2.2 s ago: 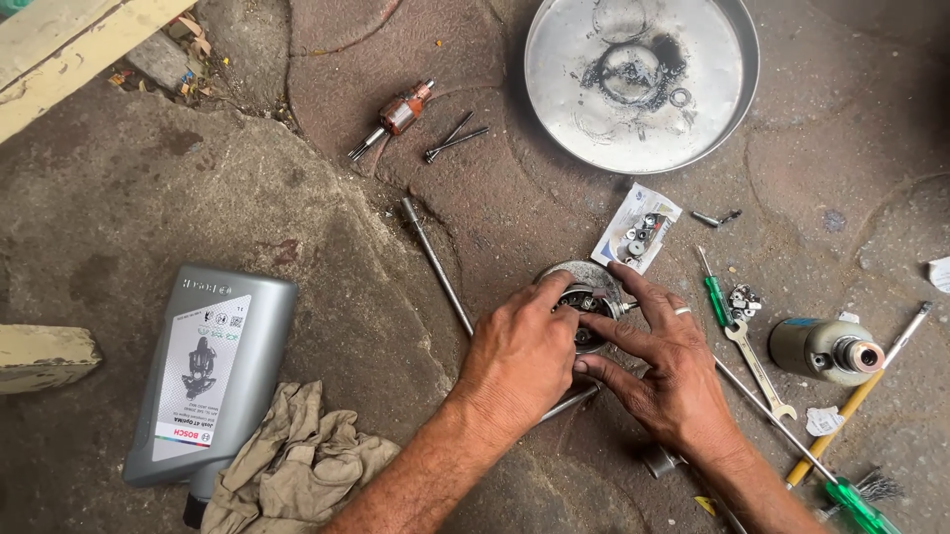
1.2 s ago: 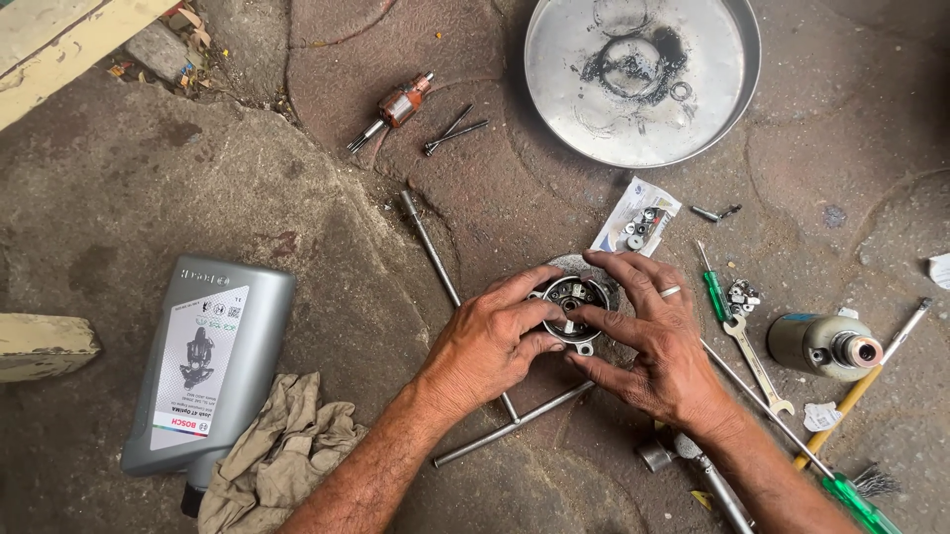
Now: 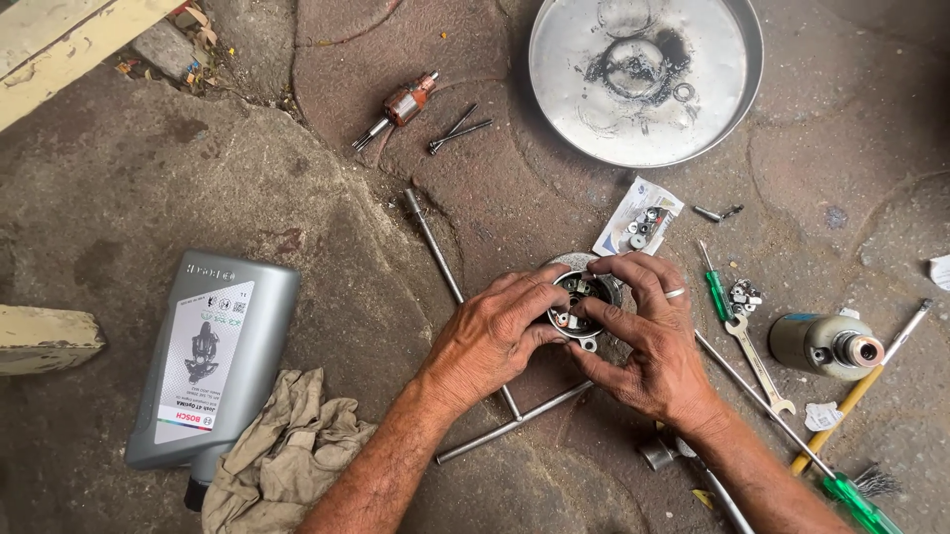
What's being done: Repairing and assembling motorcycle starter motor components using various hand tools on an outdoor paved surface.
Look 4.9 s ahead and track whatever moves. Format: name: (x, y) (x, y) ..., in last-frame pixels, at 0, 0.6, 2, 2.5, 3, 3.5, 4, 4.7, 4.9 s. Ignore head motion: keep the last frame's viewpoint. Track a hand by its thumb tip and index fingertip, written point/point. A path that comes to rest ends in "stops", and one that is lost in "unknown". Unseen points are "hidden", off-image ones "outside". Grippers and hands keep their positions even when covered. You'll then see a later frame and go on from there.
right hand: (574, 356)/(579, 308) (569, 352)/(578, 305) (570, 352)/(572, 304) (568, 356)/(572, 302) (595, 271)/(604, 235) (596, 312)/(587, 289) (594, 305)/(580, 278) (588, 320)/(576, 293) (591, 322)/(580, 295)

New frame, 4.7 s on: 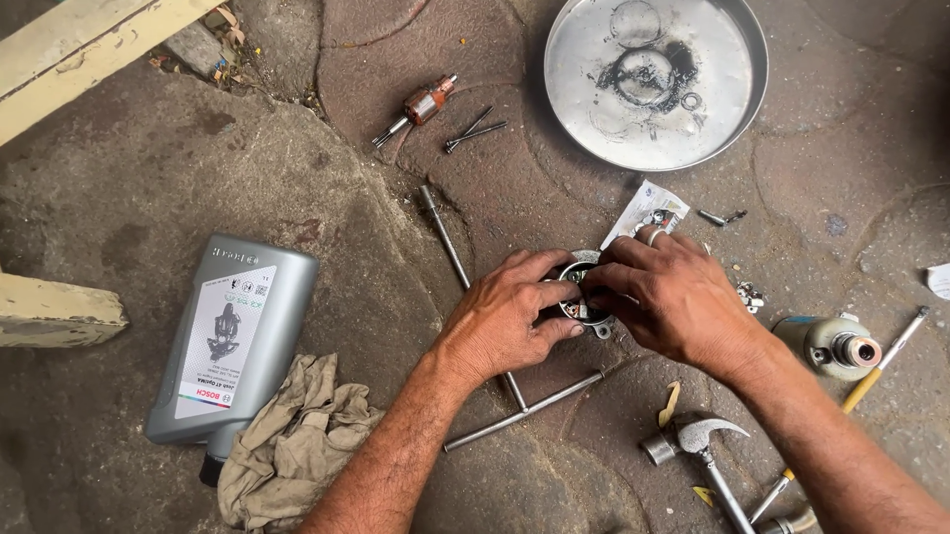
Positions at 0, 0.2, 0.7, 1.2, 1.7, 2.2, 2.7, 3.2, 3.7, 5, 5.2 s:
right hand: (602, 311)/(591, 285) (605, 314)/(595, 287) (594, 307)/(593, 281) (599, 312)/(597, 287) (599, 309)/(600, 284) (606, 295)/(606, 275) (613, 318)/(595, 291) (607, 300)/(598, 279) (609, 302)/(592, 298) (602, 308)/(610, 280) (598, 306)/(613, 282)

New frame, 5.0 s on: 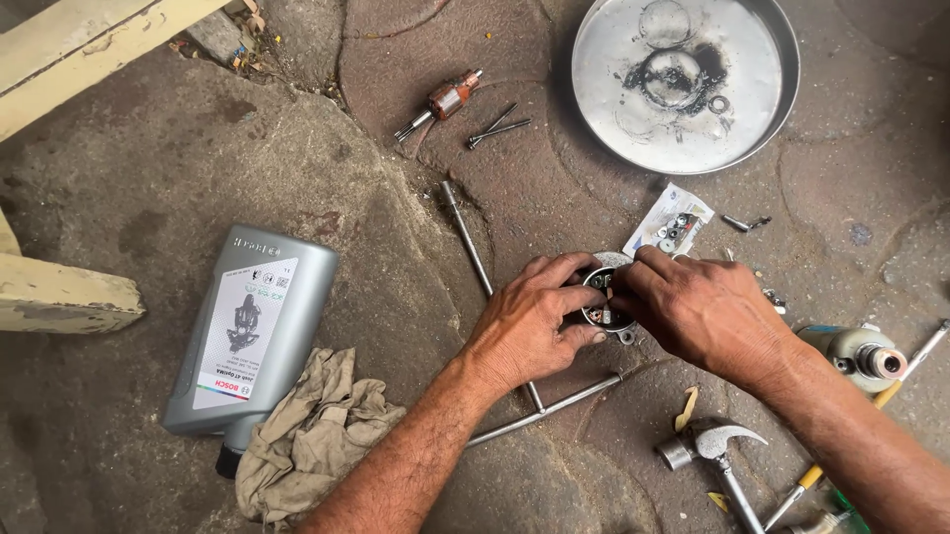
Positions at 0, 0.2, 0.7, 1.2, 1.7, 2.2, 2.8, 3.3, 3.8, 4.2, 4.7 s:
left hand: (593, 341)/(593, 308) (592, 340)/(591, 307) (590, 336)/(592, 303) (597, 336)/(596, 303) (596, 335)/(594, 300) (601, 336)/(600, 299) (604, 341)/(601, 304) (609, 335)/(600, 291) (611, 330)/(605, 287) (606, 326)/(604, 282) (609, 325)/(597, 283)
right hand: (619, 309)/(627, 280) (615, 307)/(630, 283) (619, 312)/(613, 287) (621, 316)/(623, 295) (621, 310)/(629, 292) (623, 312)/(629, 288) (626, 314)/(621, 282) (623, 300)/(638, 280) (619, 299)/(632, 289) (616, 312)/(613, 282) (614, 326)/(607, 290)

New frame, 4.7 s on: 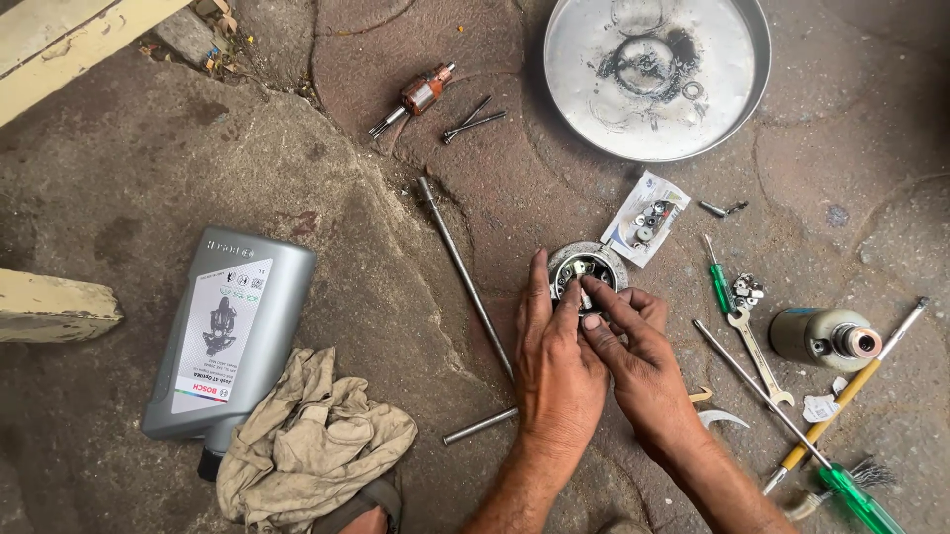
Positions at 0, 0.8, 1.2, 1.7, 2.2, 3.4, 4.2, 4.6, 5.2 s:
left hand: (588, 324)/(575, 282) (584, 328)/(574, 275) (580, 323)/(571, 266) (582, 321)/(573, 265) (574, 261)/(551, 232) (574, 282)/(563, 244) (564, 263)/(560, 260) (567, 274)/(566, 265) (571, 276)/(568, 245)
right hand: (592, 324)/(586, 288) (594, 319)/(587, 280) (600, 309)/(586, 274) (584, 300)/(586, 259) (584, 293)/(582, 258) (609, 302)/(592, 275) (639, 274)/(590, 268) (619, 282)/(594, 268) (604, 321)/(593, 272)

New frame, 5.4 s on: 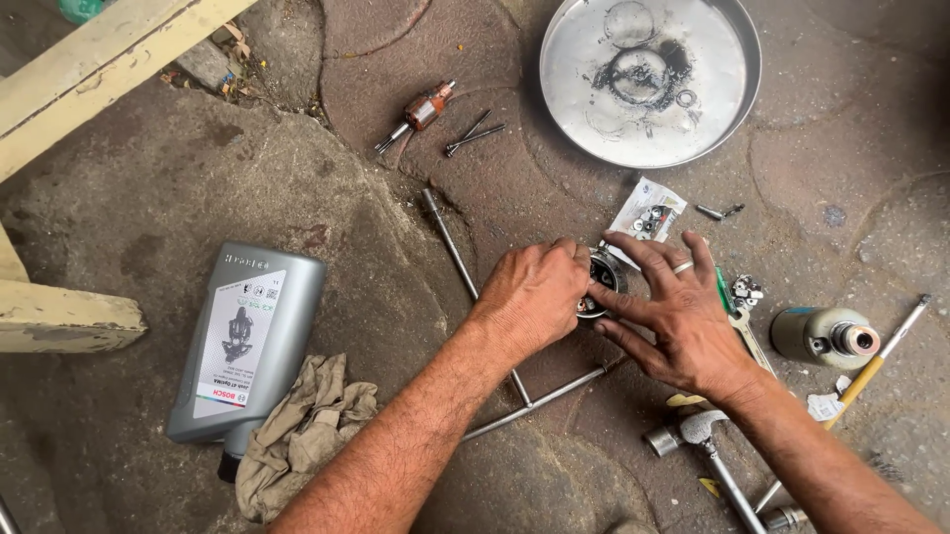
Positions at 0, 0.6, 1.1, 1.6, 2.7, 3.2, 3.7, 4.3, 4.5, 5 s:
left hand: (564, 288)/(566, 262) (565, 293)/(566, 262) (565, 303)/(569, 262) (565, 294)/(568, 256) (571, 291)/(578, 256) (573, 311)/(573, 271) (569, 283)/(569, 251) (561, 281)/(561, 264) (568, 282)/(565, 262) (570, 282)/(572, 263)
right hand: (600, 335)/(586, 295) (599, 335)/(583, 292) (595, 327)/(586, 293) (601, 327)/(585, 290) (595, 327)/(588, 293) (594, 326)/(591, 292) (590, 326)/(588, 290) stops

